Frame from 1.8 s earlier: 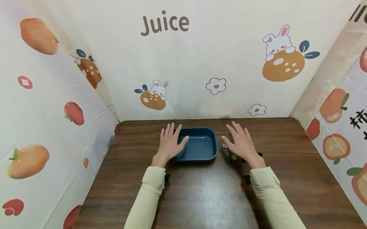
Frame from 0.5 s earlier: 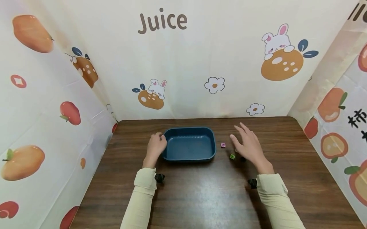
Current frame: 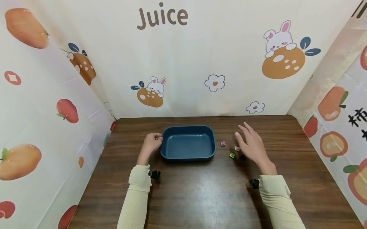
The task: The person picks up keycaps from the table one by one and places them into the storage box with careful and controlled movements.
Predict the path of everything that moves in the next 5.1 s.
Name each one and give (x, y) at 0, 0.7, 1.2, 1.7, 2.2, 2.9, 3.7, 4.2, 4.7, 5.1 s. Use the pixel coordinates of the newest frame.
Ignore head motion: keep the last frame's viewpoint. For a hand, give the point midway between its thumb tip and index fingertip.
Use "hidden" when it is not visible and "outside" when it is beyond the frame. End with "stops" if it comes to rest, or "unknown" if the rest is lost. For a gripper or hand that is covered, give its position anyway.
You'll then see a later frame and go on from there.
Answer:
right hand: (238, 130) (243, 129) (245, 133) (244, 139) (244, 143) (235, 154) (236, 157) (236, 156) (238, 156) (239, 156)

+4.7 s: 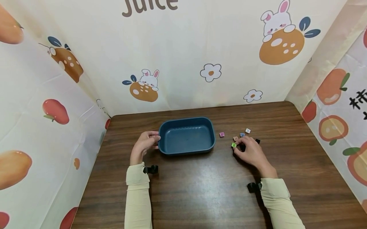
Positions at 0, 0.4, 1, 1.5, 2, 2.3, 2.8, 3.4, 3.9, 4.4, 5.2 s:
green keycap: (233, 145) (235, 144) (237, 141) (235, 137) (230, 134) (224, 131) (211, 130) (202, 130) (198, 131) (197, 132) (201, 132)
right hand: (237, 148) (238, 147) (240, 144) (239, 140) (234, 136) (226, 133) (214, 132) (204, 132) (200, 132) (199, 133) (252, 133)

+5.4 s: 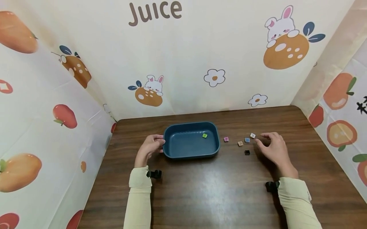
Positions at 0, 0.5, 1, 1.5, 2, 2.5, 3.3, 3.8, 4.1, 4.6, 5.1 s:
black keycap: (262, 145) (262, 145) (262, 145) (263, 146) (264, 147) (262, 145) (251, 139) (238, 137) (234, 138) (228, 137) (223, 136)
right hand: (261, 139) (265, 145) (265, 147) (265, 149) (266, 149) (264, 147) (253, 141) (240, 139) (235, 140) (228, 140) (224, 138)

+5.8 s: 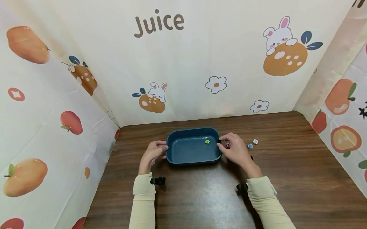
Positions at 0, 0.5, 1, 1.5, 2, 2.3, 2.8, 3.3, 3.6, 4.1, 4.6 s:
black keycap: (219, 141) (215, 142) (214, 142) (210, 149) stops
right hand: (219, 144) (215, 144) (214, 144) (218, 143) (232, 142) (238, 143) (246, 149) (252, 154) (252, 156) (252, 160) (253, 160)

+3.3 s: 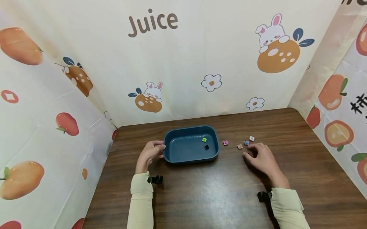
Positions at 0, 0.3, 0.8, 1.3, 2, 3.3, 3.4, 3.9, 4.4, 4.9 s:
black keycap: (246, 155) (246, 155) (246, 155) (247, 155) (247, 156) (247, 152) (246, 151) (242, 151) (240, 149) (237, 147)
right hand: (248, 151) (248, 153) (248, 157) (249, 157) (248, 157) (248, 154) (248, 154) (244, 153) (241, 151) (239, 150)

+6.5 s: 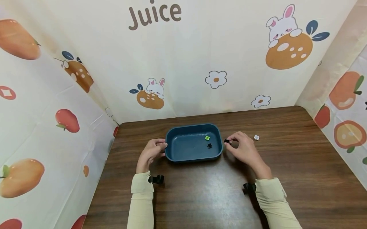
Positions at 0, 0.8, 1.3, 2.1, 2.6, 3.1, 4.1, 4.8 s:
black keycap: (227, 141) (221, 141) (219, 140) (215, 145) (209, 151) stops
right hand: (228, 144) (222, 143) (220, 143) (217, 142) (227, 141) (236, 142) (244, 146) (246, 147)

